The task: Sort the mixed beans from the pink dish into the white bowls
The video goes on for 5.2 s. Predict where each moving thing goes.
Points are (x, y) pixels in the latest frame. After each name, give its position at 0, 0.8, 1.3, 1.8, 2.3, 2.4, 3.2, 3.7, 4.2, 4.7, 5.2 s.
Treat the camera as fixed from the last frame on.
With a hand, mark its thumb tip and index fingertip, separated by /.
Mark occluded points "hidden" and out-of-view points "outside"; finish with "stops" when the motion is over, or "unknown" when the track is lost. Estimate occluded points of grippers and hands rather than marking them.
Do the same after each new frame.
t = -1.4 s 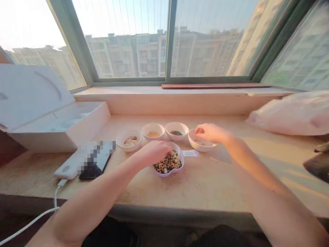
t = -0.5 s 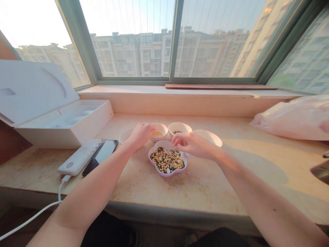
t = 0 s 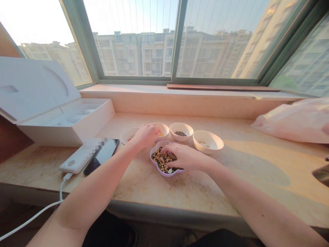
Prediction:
black bean: hidden hidden hidden hidden (164, 150) (164, 150) (182, 131) hidden hidden hidden hidden
yellow soybean: hidden hidden hidden hidden hidden hidden hidden hidden (175, 154) (159, 129) hidden
left hand: (158, 133)/(158, 138) (159, 134)/(158, 139) (159, 135)/(159, 139) (159, 135)/(158, 140) (159, 135)/(159, 140) (160, 135)/(159, 139) (165, 155)/(168, 159) (170, 156)/(169, 162) (171, 155)/(168, 162) (158, 130)/(158, 136) (156, 131)/(154, 139)
right hand: (168, 166)/(163, 158) (173, 151)/(166, 154) (170, 163)/(166, 155) (170, 159)/(162, 158) (172, 155)/(164, 157) (171, 154)/(164, 157) (185, 131)/(181, 133) (183, 132)/(179, 133) (182, 133)/(179, 134) (172, 143)/(169, 144) (162, 170)/(153, 155)

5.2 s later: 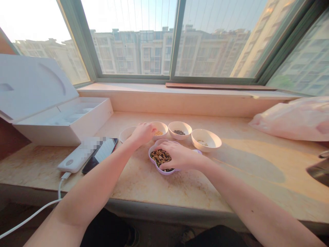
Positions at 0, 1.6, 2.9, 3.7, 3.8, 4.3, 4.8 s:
black bean: hidden hidden (164, 145) (180, 130) hidden hidden hidden
left hand: (154, 130)/(153, 138) (157, 131)/(157, 136) (163, 134)/(163, 139) unknown
right hand: (161, 169)/(152, 154) (168, 143)/(162, 143) (171, 147)/(165, 150) (182, 131)/(180, 132) stops

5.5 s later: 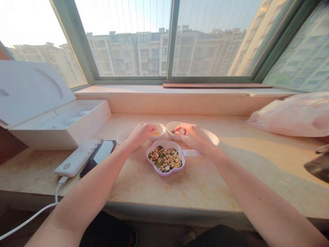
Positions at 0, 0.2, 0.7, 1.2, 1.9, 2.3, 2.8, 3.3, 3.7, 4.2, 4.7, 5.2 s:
black bean: hidden hidden hidden hidden hidden (159, 154) (177, 129) hidden hidden hidden hidden hidden
yellow soybean: hidden hidden hidden hidden hidden hidden hidden hidden (172, 152) (170, 148) (153, 128) hidden
left hand: (153, 131)/(155, 136) (152, 132)/(155, 133) (160, 136)/(163, 140) (157, 133)/(157, 140) (158, 135)/(161, 140) (158, 134)/(158, 141) (163, 145)/(169, 148) (168, 155)/(170, 162) (166, 154)/(169, 160) (165, 148)/(168, 153) (150, 131)/(152, 135) (150, 130)/(150, 136)
right hand: (178, 133)/(175, 134) (178, 133)/(175, 135) (173, 137)/(171, 139) (161, 163)/(158, 153) (164, 155)/(160, 160) (166, 154)/(159, 157) (178, 130)/(175, 132) (178, 132)/(174, 132) (176, 133)/(173, 135) (176, 133)/(174, 135) (173, 143)/(168, 146) (168, 156)/(166, 159)

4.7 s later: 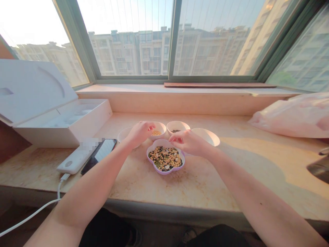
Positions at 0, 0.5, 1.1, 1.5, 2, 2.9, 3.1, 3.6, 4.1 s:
black bean: hidden hidden (165, 153) (175, 131) hidden hidden hidden hidden hidden
yellow soybean: hidden hidden hidden hidden hidden (172, 150) (166, 139) (154, 128) hidden
left hand: (151, 130)/(153, 134) (151, 129)/(150, 135) (152, 130)/(152, 135) (164, 144)/(170, 147) (167, 155)/(175, 159) (169, 151)/(169, 156) (163, 139)/(163, 144) (154, 131)/(153, 135) (153, 130)/(155, 130)
right hand: (174, 143)/(169, 145) (168, 155)/(166, 158) (170, 153)/(166, 158) (180, 132)/(175, 135) (181, 130)/(177, 132) (177, 131)/(174, 134) (176, 132)/(173, 134) (174, 141)/(170, 142) (177, 166)/(169, 162)

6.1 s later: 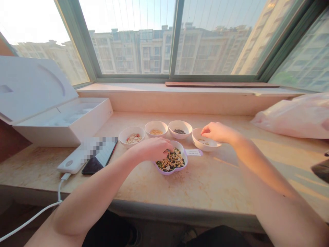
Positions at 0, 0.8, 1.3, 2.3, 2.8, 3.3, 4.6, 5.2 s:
green mung bean: hidden hidden hidden hidden hidden hidden (187, 128) (201, 134)
left hand: (165, 152)/(171, 157) (167, 153)/(171, 161) (169, 152)/(175, 157) (151, 127)/(160, 124) (158, 131)/(164, 131) (162, 134)/(167, 135) (163, 136)/(167, 141) (164, 151)/(168, 159)
right hand: (205, 136)/(201, 138) (203, 142)/(206, 145) (204, 143)/(207, 145) (191, 136)/(188, 135) (163, 169)/(158, 172) unknown

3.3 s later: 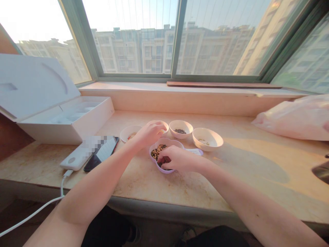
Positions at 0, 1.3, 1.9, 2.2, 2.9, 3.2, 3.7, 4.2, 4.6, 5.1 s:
green mung bean: hidden (187, 128) (202, 134) hidden hidden hidden hidden hidden hidden hidden
yellow soybean: hidden hidden hidden (171, 150) (163, 129) (157, 126) hidden hidden hidden hidden
left hand: (163, 133)/(167, 135) (164, 136)/(168, 140) (164, 151)/(169, 158) (165, 151)/(168, 159) (162, 131)/(160, 135) (156, 128)/(156, 132) (156, 128)/(157, 128) (157, 129)/(159, 129) (157, 130)/(159, 132) (163, 131)/(165, 135)

